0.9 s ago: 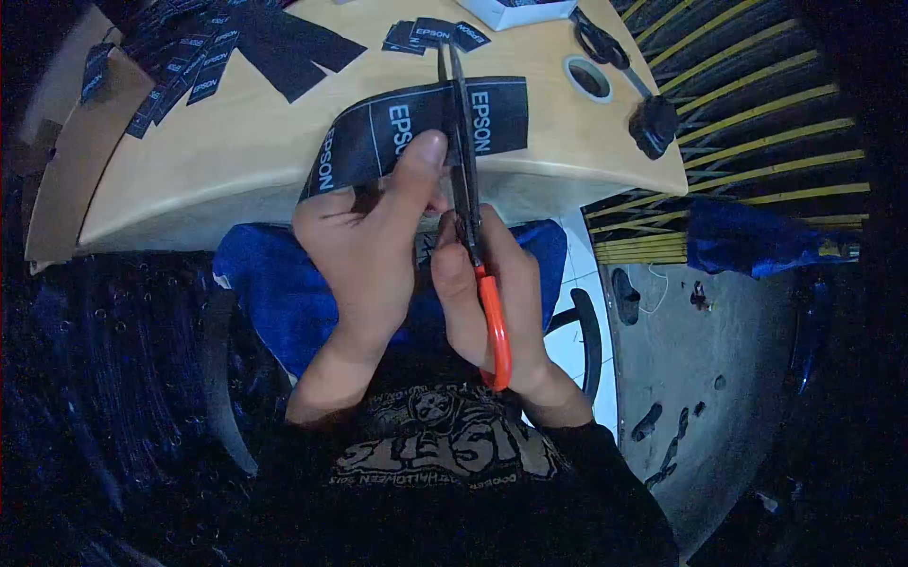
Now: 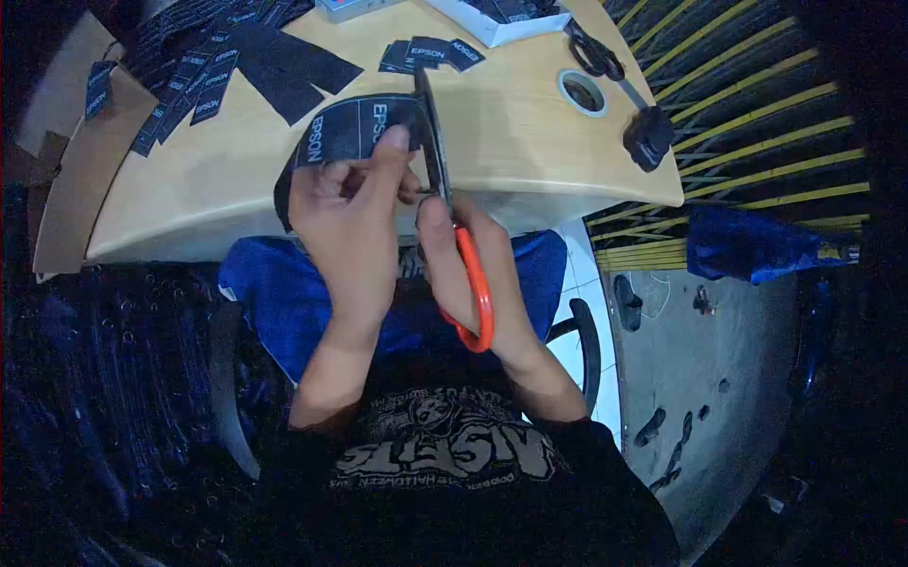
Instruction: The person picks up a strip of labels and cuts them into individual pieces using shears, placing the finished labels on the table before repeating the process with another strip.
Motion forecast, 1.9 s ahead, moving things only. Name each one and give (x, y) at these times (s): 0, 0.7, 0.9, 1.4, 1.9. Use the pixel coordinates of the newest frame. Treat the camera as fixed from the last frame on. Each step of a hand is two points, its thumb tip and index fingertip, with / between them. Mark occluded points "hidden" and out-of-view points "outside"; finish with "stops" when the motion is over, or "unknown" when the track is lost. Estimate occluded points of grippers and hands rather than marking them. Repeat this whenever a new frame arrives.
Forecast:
orange-handled shears: (451, 215) (442, 231) (444, 234) (434, 249) (441, 265)
black EPSON label strip: (355, 136) (335, 143) (334, 149) (322, 150) (320, 145)
left hand: (397, 130)/(400, 146) (347, 136)/(371, 141) (352, 139)/(375, 148) (345, 134)/(367, 140) (329, 136)/(357, 147)
right hand: (426, 201)/(426, 223) (407, 236)/(411, 230) (411, 243)/(406, 231) (429, 267)/(393, 248) (432, 290)/(398, 257)

